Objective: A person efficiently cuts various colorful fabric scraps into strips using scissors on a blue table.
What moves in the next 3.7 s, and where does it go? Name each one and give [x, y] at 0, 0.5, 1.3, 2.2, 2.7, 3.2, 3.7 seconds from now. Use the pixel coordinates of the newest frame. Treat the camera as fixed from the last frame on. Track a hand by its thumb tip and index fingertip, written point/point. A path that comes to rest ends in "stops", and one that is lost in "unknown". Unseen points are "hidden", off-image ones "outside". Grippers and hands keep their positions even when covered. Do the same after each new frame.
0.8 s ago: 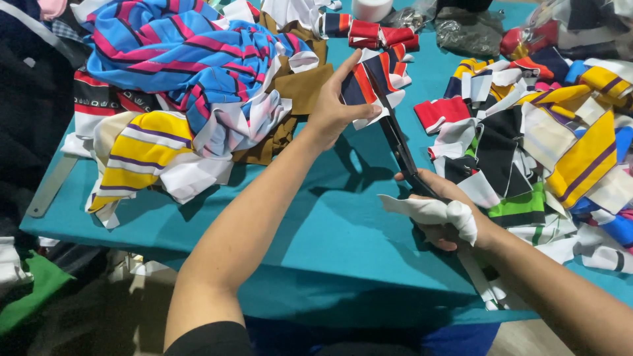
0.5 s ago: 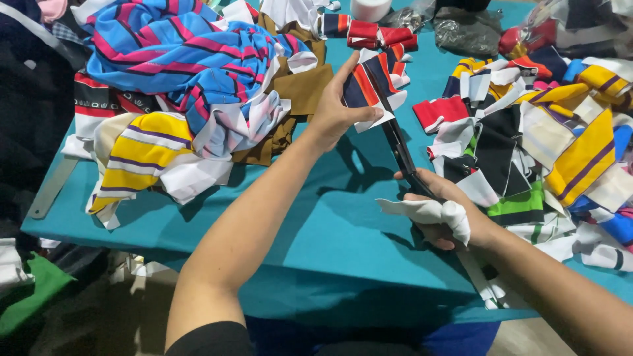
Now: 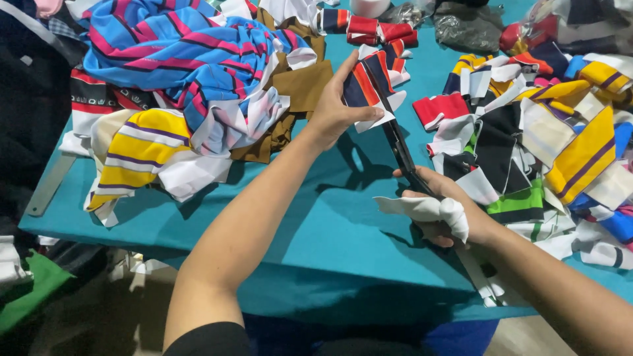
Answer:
black scissors with white cloth-wrapped handle: [401, 148] [400, 149] [474, 89] [458, 94] [423, 120] [410, 134] [398, 139]
navy and orange striped fabric piece: [368, 84] [368, 93] [367, 93] [399, 114] [361, 77] [328, 61] [334, 66]
left hand: [381, 111]/[360, 53] [382, 111]/[360, 56] [367, 93]/[380, 75] [403, 126]/[430, 116] [346, 81]/[365, 68] [335, 70]/[329, 37] [339, 70]/[338, 41]
right hand: [412, 195]/[392, 177] [412, 194]/[393, 177] [440, 152]/[473, 91] [426, 147]/[460, 97] [439, 184]/[418, 143] [505, 169]/[427, 147] [492, 180]/[410, 156]

